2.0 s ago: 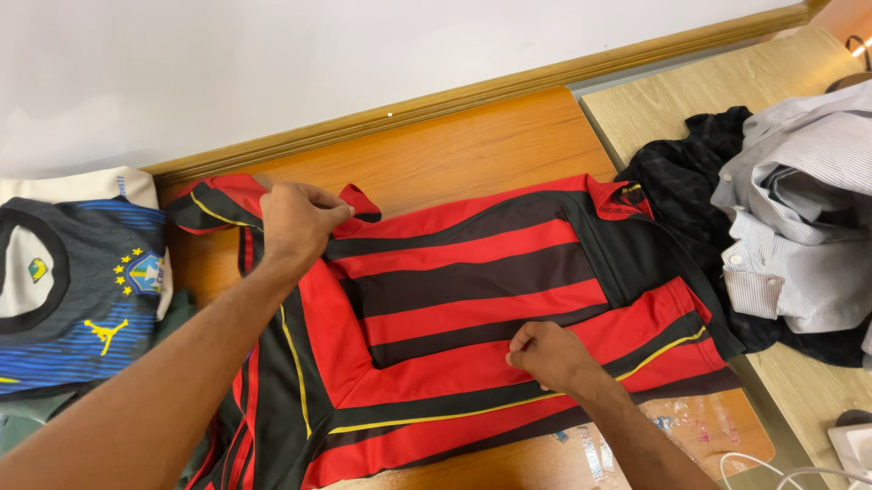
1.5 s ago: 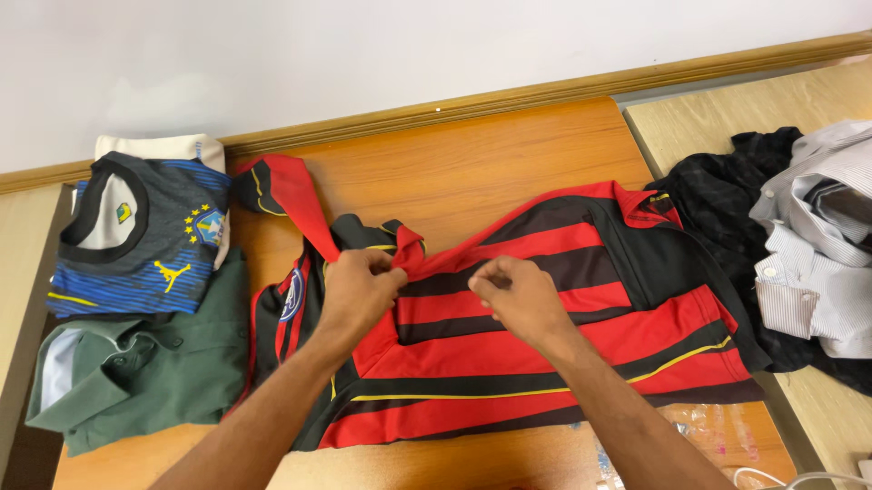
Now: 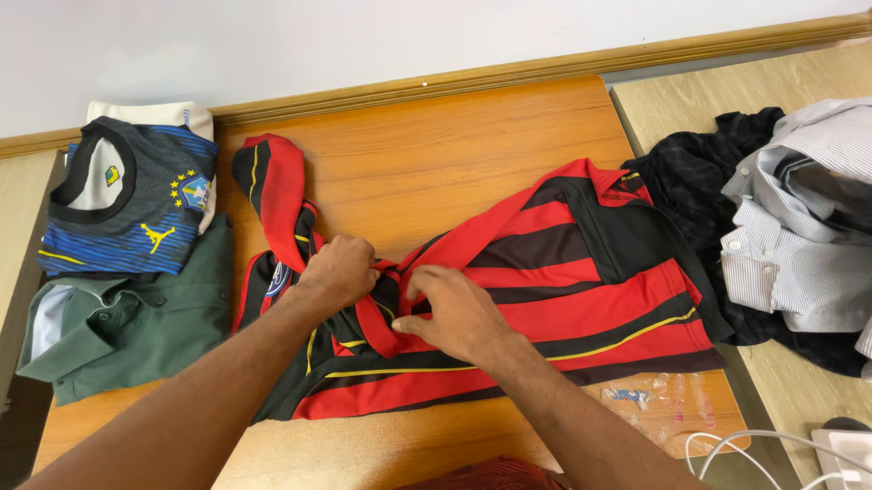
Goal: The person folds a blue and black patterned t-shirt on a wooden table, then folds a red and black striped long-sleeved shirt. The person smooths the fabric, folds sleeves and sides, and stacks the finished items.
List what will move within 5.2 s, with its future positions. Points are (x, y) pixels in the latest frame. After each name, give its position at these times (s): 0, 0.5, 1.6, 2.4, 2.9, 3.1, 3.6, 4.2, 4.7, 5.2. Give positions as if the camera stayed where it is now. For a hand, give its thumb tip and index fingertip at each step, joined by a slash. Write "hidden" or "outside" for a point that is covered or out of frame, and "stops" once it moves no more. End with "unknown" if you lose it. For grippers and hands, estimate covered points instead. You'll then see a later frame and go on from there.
red and black striped long-sleeved shirt: (504, 299) (461, 295) (462, 290) (469, 281) (463, 288) (459, 289) (463, 288) (475, 306) (466, 308) (466, 301)
left hand: (375, 273)/(367, 265) (254, 82)/(256, 89) (263, 338)/(236, 320) (233, 381)/(211, 389) (230, 399)/(221, 422) (232, 405)/(231, 418) (241, 391)/(244, 400) (242, 428)/(206, 425) (314, 391)/(299, 376) (302, 249)/(287, 242)
right hand: (401, 332)/(416, 309) (447, 387)/(445, 319) (622, 304)/(637, 293) (597, 356)/(616, 305) (637, 342)/(662, 325) (652, 341)/(667, 362) (645, 320)/(653, 329) (673, 348)/(713, 331) (588, 343)/(600, 329) (585, 341)/(597, 315)

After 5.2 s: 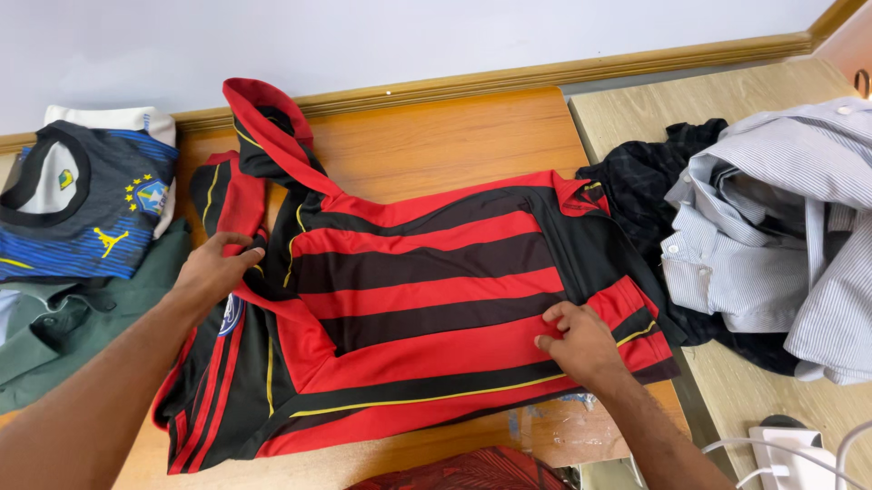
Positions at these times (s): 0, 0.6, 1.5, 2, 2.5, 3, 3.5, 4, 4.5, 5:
red and black striped long-sleeved shirt: (422, 306) (425, 312) (430, 314) (423, 326) (436, 324) (434, 326) (431, 316) stops
left hand: (259, 257)/(246, 251) (210, 263)/(203, 257) (282, 253)/(278, 274) (387, 310)/(382, 308) (295, 214)/(296, 209) (400, 276)/(397, 223) (328, 307)/(332, 288) (293, 298)/(293, 287) (285, 330)/(279, 311) (258, 386)/(270, 361)
right hand: (538, 343)/(550, 318) (513, 302)/(516, 296) (432, 293)/(427, 287) (391, 281)/(388, 253) (382, 279)/(373, 245) (428, 234)/(427, 215) (536, 222)/(542, 209) (572, 278)/(569, 243) (583, 262)/(589, 253) (609, 268)/(604, 234)

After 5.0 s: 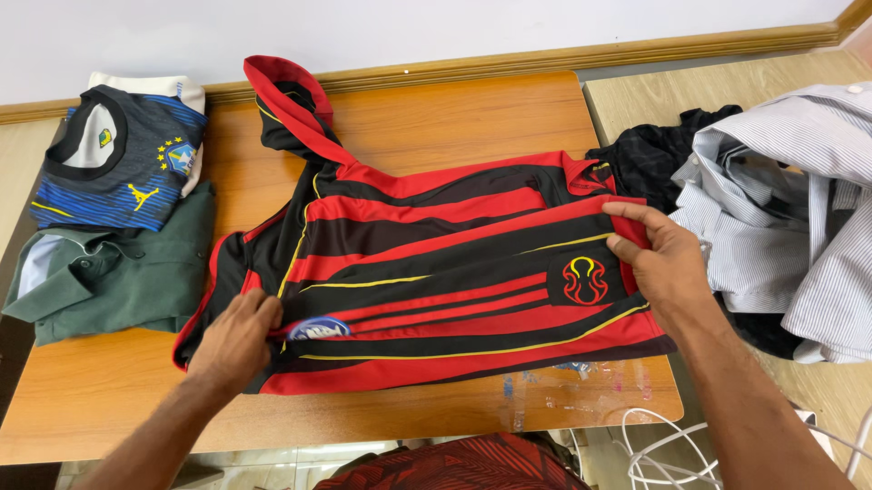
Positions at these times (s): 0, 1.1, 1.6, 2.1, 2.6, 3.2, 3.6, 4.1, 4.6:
red and black striped long-sleeved shirt: (429, 279) (426, 280) (428, 276) (430, 277) (422, 280) (428, 273) (424, 271) (413, 283) (411, 292)
left hand: (261, 338)/(274, 316) (299, 304)/(318, 275) (309, 335)/(289, 292) (258, 352)/(232, 321) (234, 304)/(223, 272) (236, 268)/(248, 255) (194, 264)/(191, 252) (250, 250)/(231, 232) (261, 231)/(265, 225)
right hand: (606, 249)/(605, 216) (561, 343)/(560, 282) (543, 334)/(544, 273) (545, 340)/(545, 278) (519, 365)/(509, 303) (506, 359)/(516, 300) (510, 356)/(517, 300) (521, 304)/(528, 262) (528, 273)/(531, 218)

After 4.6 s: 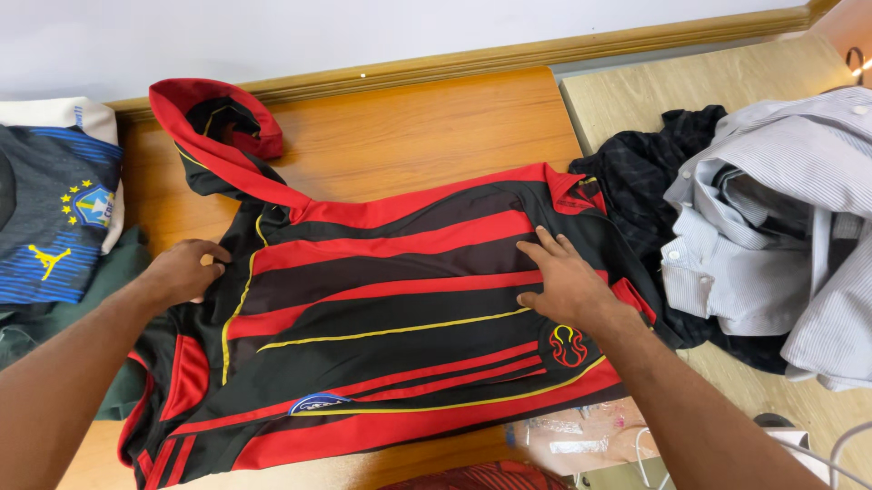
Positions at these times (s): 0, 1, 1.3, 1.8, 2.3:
left hand: (219, 273)/(223, 263) (193, 170)/(170, 148) (232, 171)/(238, 150) (204, 155)/(185, 150) (91, 176)/(91, 174)
right hand: (524, 305)/(523, 243) (517, 304)/(526, 237) (516, 305)/(525, 238) (518, 304)/(528, 239) (533, 264)/(533, 214)

